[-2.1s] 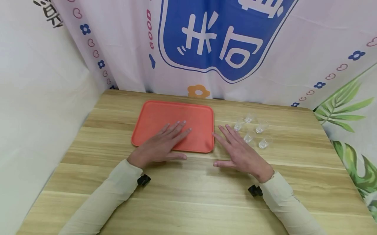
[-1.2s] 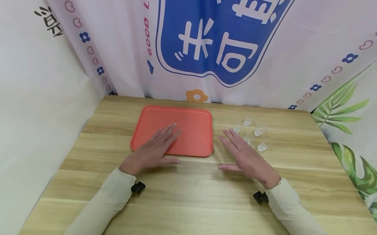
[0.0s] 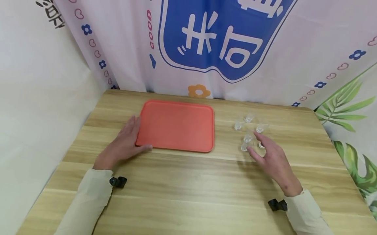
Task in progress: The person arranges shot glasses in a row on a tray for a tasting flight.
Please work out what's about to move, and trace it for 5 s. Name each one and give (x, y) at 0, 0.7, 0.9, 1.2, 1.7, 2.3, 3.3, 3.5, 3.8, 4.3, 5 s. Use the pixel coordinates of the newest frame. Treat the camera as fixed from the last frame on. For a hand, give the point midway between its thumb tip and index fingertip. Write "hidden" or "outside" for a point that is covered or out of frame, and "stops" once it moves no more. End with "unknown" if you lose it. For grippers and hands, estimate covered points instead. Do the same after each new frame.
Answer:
clear shot glass: (246, 146) (246, 146) (246, 146) (247, 146) (247, 145) (245, 145) (219, 136) (213, 132) (204, 129) (183, 123) (157, 119)
right hand: (246, 140) (245, 145) (244, 146) (244, 145) (241, 146) (240, 146) (212, 136) (206, 133) (197, 130) (176, 123) (153, 120)

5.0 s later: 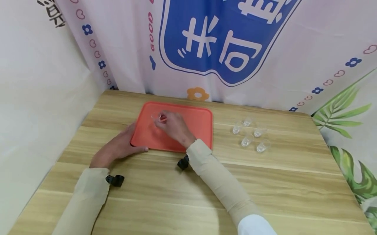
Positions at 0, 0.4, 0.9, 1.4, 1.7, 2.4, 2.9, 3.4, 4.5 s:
right hand: (151, 121) (146, 120) (146, 118) (145, 119) (145, 119) (145, 121) (153, 118) (166, 120) (214, 132)

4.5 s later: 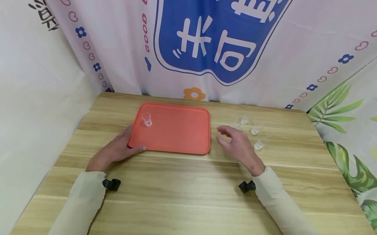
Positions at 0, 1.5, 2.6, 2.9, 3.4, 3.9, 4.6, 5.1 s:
right hand: (211, 132) (257, 136) (253, 143) (253, 144) (254, 144) (254, 144) (255, 146) (251, 147)

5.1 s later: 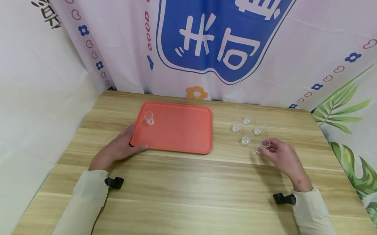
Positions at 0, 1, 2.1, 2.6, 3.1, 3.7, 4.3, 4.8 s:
clear shot glass: (262, 147) (245, 144) (223, 138) (210, 132) (204, 128) (193, 125) (185, 125) (181, 124)
right hand: (254, 147) (236, 147) (214, 140) (203, 134) (195, 130) (185, 127) (178, 127) (174, 126)

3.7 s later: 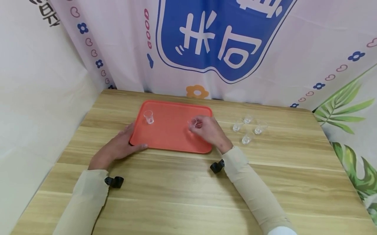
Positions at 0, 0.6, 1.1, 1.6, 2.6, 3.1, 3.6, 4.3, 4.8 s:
clear shot glass: (193, 125) (185, 125) (181, 123) (174, 123) (162, 120) stops
right hand: (185, 127) (178, 127) (174, 126) (167, 125) (154, 122) stops

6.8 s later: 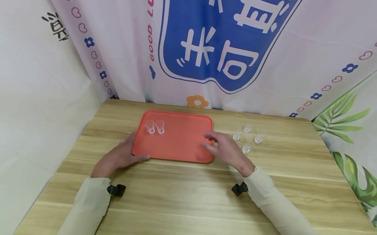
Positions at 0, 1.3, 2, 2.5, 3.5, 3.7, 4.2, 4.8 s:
clear shot glass: (247, 148) (247, 148) (247, 148) (249, 147) (248, 147) (248, 147) (246, 148) (239, 148)
right hand: (198, 141) (242, 141) (245, 144) (244, 146) (242, 148) (242, 149) (240, 149) (234, 148)

